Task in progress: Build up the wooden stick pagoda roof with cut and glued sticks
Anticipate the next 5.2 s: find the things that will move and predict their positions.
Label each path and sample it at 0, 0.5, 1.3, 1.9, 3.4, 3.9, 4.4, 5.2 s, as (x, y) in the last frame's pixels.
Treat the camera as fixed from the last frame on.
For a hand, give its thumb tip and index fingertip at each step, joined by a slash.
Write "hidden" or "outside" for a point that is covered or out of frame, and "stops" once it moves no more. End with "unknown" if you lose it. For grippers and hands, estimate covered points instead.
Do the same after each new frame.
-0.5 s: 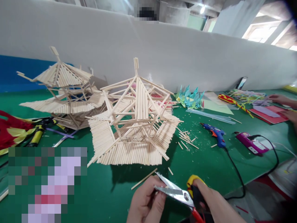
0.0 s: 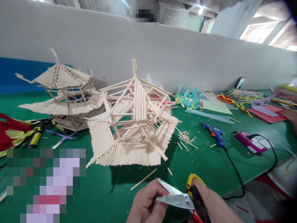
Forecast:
red and yellow scissors: (189, 201) (194, 184) (187, 194) (186, 194) (184, 156) stops
blue hot glue gun: (216, 134) (216, 134) (216, 134) (216, 134) (216, 133) (215, 124) (213, 105) (191, 101)
long wooden stick: hidden (165, 184) (158, 190) (158, 189) hidden hidden (137, 119) (138, 121)
right hand: (196, 220)/(186, 195) (196, 203)/(193, 188) (194, 214)/(189, 189) (193, 212)/(191, 196) (218, 140)/(223, 136) unknown

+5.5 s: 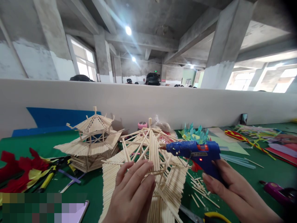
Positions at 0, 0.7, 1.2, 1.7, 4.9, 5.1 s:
blue hot glue gun: (200, 155) (200, 156) (201, 155) (203, 161) (209, 174) (204, 162)
right hand: (206, 176)/(200, 156) (206, 178)/(198, 159) (206, 177)/(198, 157) (209, 186)/(200, 165) (215, 197)/(208, 179) (208, 187)/(200, 174)

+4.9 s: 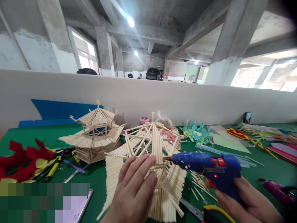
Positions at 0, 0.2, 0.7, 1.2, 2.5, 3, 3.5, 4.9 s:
blue hot glue gun: (213, 169) (208, 157) (203, 149) (202, 148) (225, 180) stops
long wooden stick: (159, 166) (159, 166) (159, 166) (159, 166) outside (178, 218) hidden (161, 150)
left hand: (149, 181)/(158, 179) (149, 181)/(158, 178) (150, 180)/(157, 178) (149, 179)/(157, 178) (193, 220)/outside (180, 198)/(183, 206) unknown
right hand: (216, 192)/(210, 174) (211, 181)/(203, 169) (208, 173)/(202, 153) (207, 173)/(202, 151) (226, 187)/(222, 174) outside/(174, 186) (168, 174)/(166, 146) (165, 166)/(161, 141)

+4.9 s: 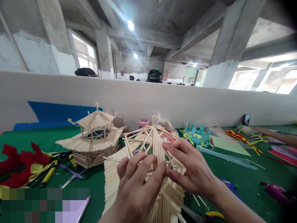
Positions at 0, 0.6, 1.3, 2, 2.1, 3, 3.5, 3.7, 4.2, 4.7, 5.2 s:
left hand: (159, 174)/(165, 166) (159, 170)/(163, 165) stops
right hand: (167, 171)/(162, 146) (169, 175)/(166, 146) (168, 172)/(164, 146) (167, 170)/(167, 140) (167, 170)/(167, 141) (170, 169)/(167, 145) (167, 169)/(165, 144) (167, 170)/(165, 144) (167, 170)/(163, 148) (168, 171)/(164, 148) (168, 143)/(170, 155)

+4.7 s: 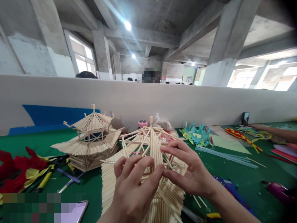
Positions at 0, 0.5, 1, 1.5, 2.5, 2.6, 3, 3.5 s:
left hand: (156, 173)/(164, 168) (156, 174)/(164, 171) (155, 174)/(163, 170) (156, 172)/(162, 168) (158, 176)/(166, 171) (158, 175)/(166, 171) (158, 170)/(160, 161) (158, 170)/(161, 158)
right hand: (165, 174)/(161, 150) (165, 146)/(168, 157) (161, 144)/(169, 155) stops

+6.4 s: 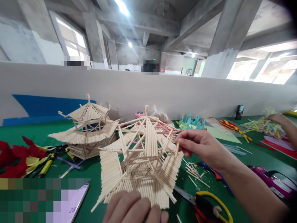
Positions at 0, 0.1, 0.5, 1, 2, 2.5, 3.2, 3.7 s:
short wooden stick: (177, 149) (167, 147) (160, 148) (159, 145) stops
right hand: (180, 142)/(178, 145) (168, 139)/(169, 146) (161, 139)/(163, 146) (160, 142)/(160, 145) (160, 142)/(158, 130) (159, 145)/(155, 129) stops

